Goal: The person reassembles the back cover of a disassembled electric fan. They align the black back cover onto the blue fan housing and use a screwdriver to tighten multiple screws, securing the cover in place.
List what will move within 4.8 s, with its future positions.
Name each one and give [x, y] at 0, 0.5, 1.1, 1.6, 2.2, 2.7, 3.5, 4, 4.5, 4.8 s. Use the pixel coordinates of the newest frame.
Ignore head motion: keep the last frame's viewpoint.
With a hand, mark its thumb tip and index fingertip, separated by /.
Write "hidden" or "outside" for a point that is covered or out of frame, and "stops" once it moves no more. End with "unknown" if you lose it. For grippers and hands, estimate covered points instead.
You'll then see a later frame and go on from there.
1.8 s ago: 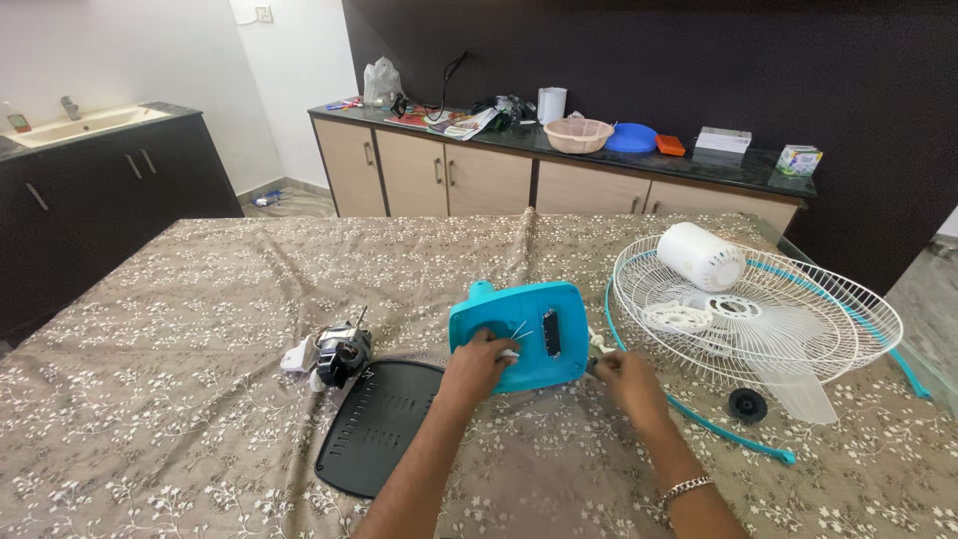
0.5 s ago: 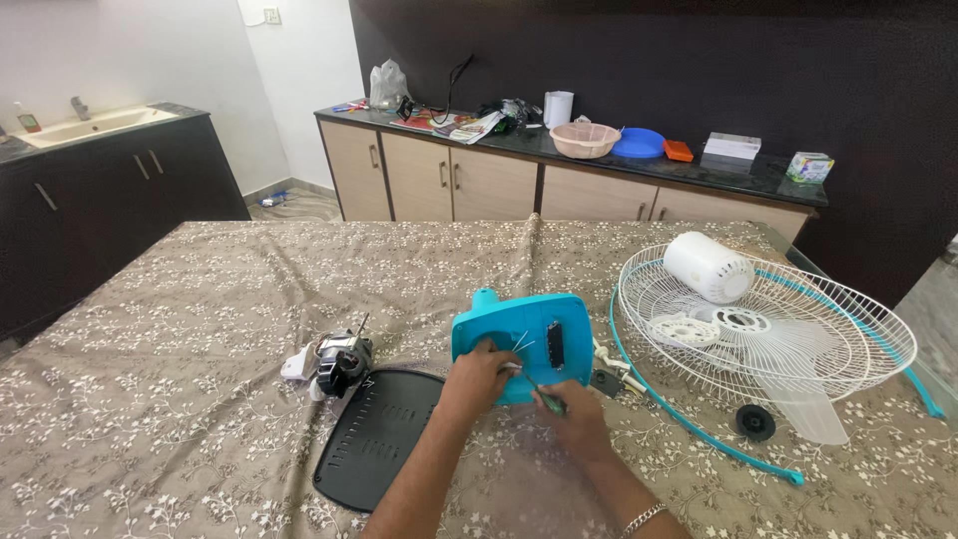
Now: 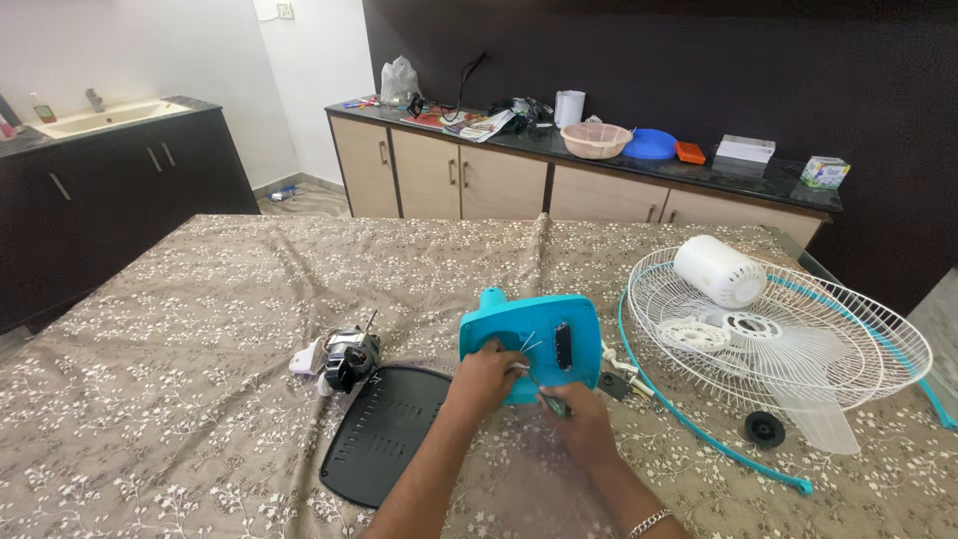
green-handled screwdriver: [551, 401] [536, 388] stops
right hand: [540, 406]/[545, 391] [534, 401]/[535, 385] [538, 419]/[522, 400] [530, 422]/[515, 406] [539, 425]/[522, 404] [551, 416]/[532, 397] [539, 417]/[524, 391] [542, 414]/[525, 403] [536, 406]/[540, 396] [541, 407]/[539, 397]

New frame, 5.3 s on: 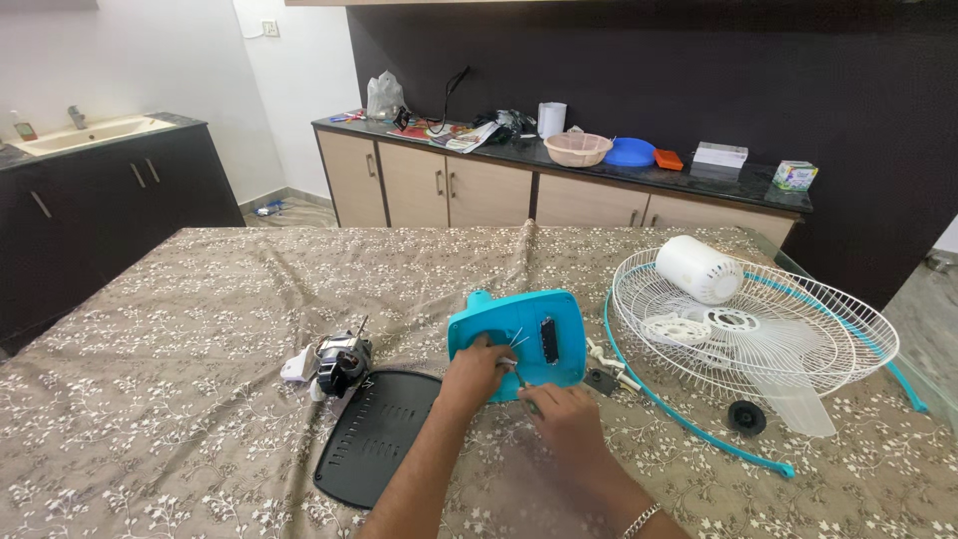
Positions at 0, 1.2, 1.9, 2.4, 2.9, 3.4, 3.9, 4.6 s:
green-handled screwdriver: [527, 394] [527, 388] [521, 386] hidden hidden hidden hidden [557, 407]
left hand: [509, 367]/[512, 358] [510, 366]/[513, 357] [511, 367]/[513, 358] [499, 358]/[490, 351] [448, 355]/[441, 342] [369, 358]/[364, 350] [355, 384]/[360, 365] [370, 384]/[373, 374]
right hand: [524, 407]/[525, 394] [522, 387]/[538, 386] [522, 388]/[513, 397] [579, 357]/[571, 368] [591, 383]/[598, 373] [587, 379]/[596, 372] [594, 368]/[603, 359] [545, 408]/[550, 397]

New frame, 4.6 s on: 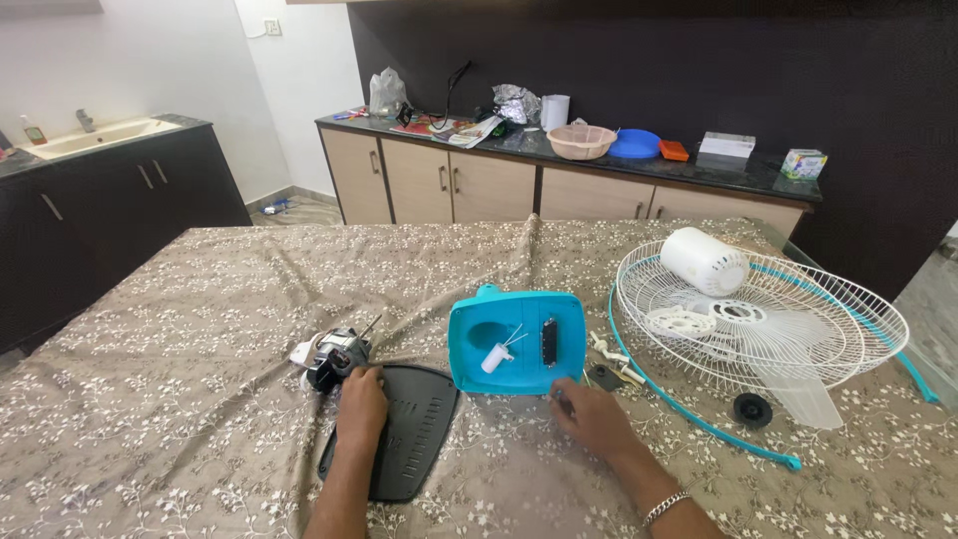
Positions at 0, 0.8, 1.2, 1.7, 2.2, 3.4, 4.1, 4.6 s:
black vented cover: [398, 431] [398, 431] [398, 431] [398, 431] [398, 431] [398, 431] [389, 434] [374, 405]
green-handled screwdriver: [564, 403] [560, 410] [559, 411] [550, 405] [596, 407] [599, 390] [635, 404] [635, 404]
left hand: [378, 382]/[381, 371] [381, 383]/[381, 379] [380, 384]/[379, 380] [413, 380]/[410, 375] [529, 417]/[533, 410] [427, 374]/[415, 378] [340, 422]/[329, 408] [340, 380]/[337, 373]
right hand: [552, 404]/[557, 393] [548, 412]/[551, 400] [547, 415]/[551, 404] [538, 407]/[541, 397] [537, 393]/[509, 393] [591, 412]/[591, 400] [528, 428]/[535, 415] [498, 434]/[497, 431]

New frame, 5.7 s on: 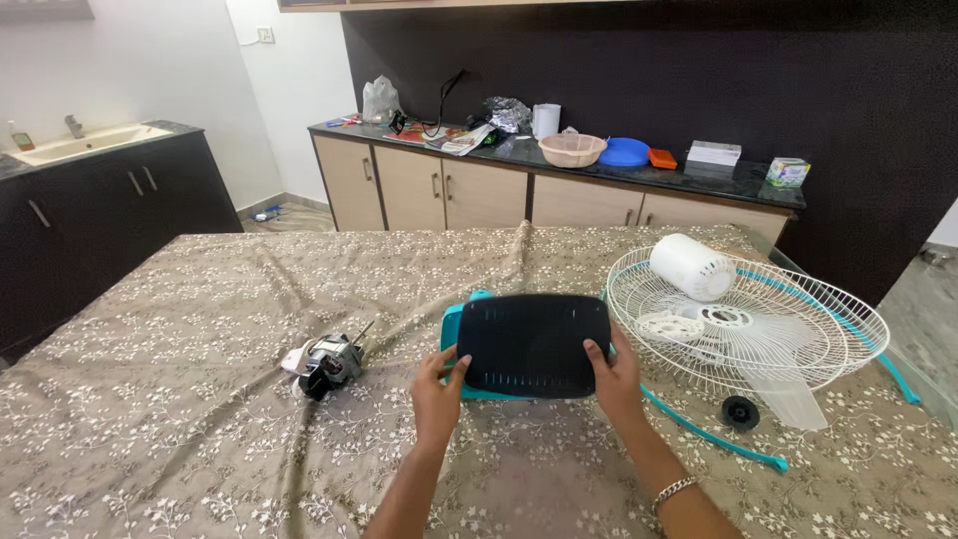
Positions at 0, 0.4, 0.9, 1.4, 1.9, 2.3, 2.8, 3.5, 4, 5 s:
teal fan base housing: [454, 337] [454, 337] [454, 337] [454, 337] [501, 299] [500, 298] [500, 298] [499, 298] [490, 303] [488, 308]
black vented cover: [531, 346] [514, 349] [506, 351] [511, 351] [511, 351] [510, 349] [511, 349] [505, 351] [501, 355] [503, 359]
left hand: [467, 359]/[455, 346] [450, 364]/[441, 356] [442, 366]/[434, 362] [449, 364]/[440, 358] [450, 366]/[440, 346] [450, 359]/[442, 342] [446, 352]/[432, 329] [439, 350]/[436, 337] [438, 350]/[433, 330] [453, 351]/[431, 333]
right hand: [586, 339]/[595, 314] [573, 344]/[586, 323] [576, 345]/[579, 330] [582, 342]/[585, 336] [579, 344]/[585, 333] [573, 347]/[582, 344] [576, 345]/[582, 336] [564, 335]/[567, 335] [562, 336]/[568, 313] [551, 352]/[574, 345]

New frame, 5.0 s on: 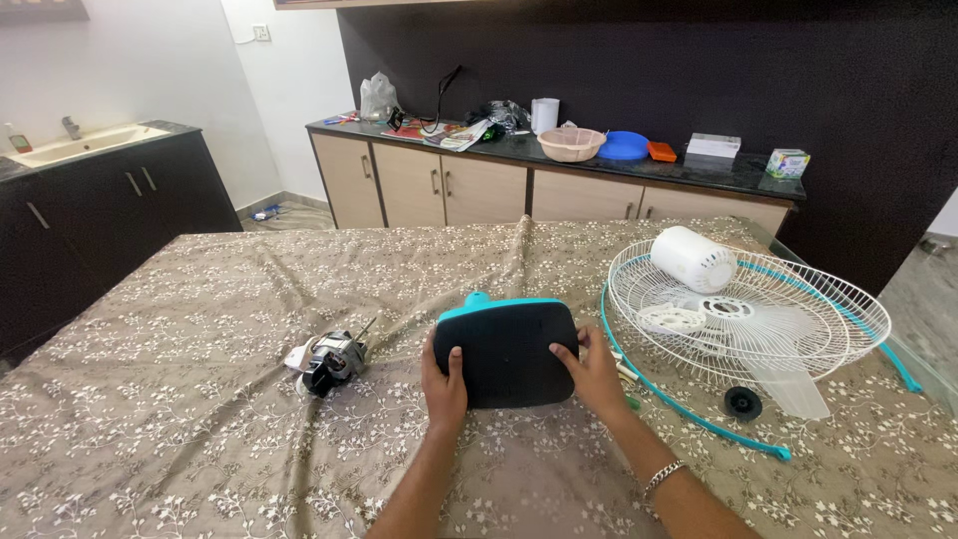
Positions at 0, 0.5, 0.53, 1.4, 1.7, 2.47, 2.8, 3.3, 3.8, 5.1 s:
teal fan base housing: [488, 304] [486, 303] [487, 304] [488, 300] [486, 300] [488, 300] [515, 305] [468, 307] stops
left hand: [454, 347]/[433, 330] [457, 347]/[434, 329] [459, 347]/[435, 329] [483, 372]/[452, 344] [479, 366]/[437, 331] [486, 363]/[434, 324] [527, 331]/[494, 281] [563, 330]/[532, 305] stops
right hand: [552, 347]/[575, 339] [559, 333]/[564, 328] [559, 333]/[564, 332] [555, 367]/[561, 345] [563, 361]/[569, 335] [562, 350]/[567, 332] [561, 360]/[563, 349] [576, 370]/[577, 358] [607, 401]/[597, 391] [581, 318]/[584, 317]

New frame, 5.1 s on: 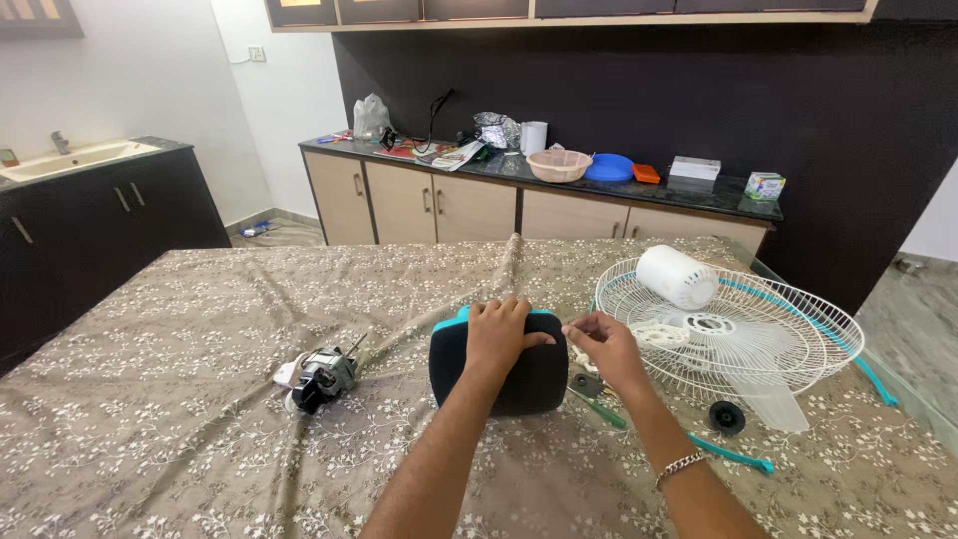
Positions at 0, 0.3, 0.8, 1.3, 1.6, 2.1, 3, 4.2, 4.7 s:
green-handled screwdriver: [602, 410] [602, 410] [602, 410] [602, 410] [595, 403] [606, 340] [581, 353] [567, 332] [567, 333]
left hand: [552, 344]/[520, 316] [551, 342]/[521, 316] [546, 341]/[521, 314] [548, 340]/[536, 297] [553, 341]/[539, 309] [557, 332]/[547, 311] [552, 330]/[544, 315] stops
right hand: [568, 332]/[572, 331] [563, 332]/[561, 328] [559, 328]/[555, 327] [572, 336]/[584, 342] [598, 419]/[610, 406] [604, 346]/[610, 345] [567, 358]/[578, 345] [567, 348]/[563, 320] [568, 359]/[563, 334]

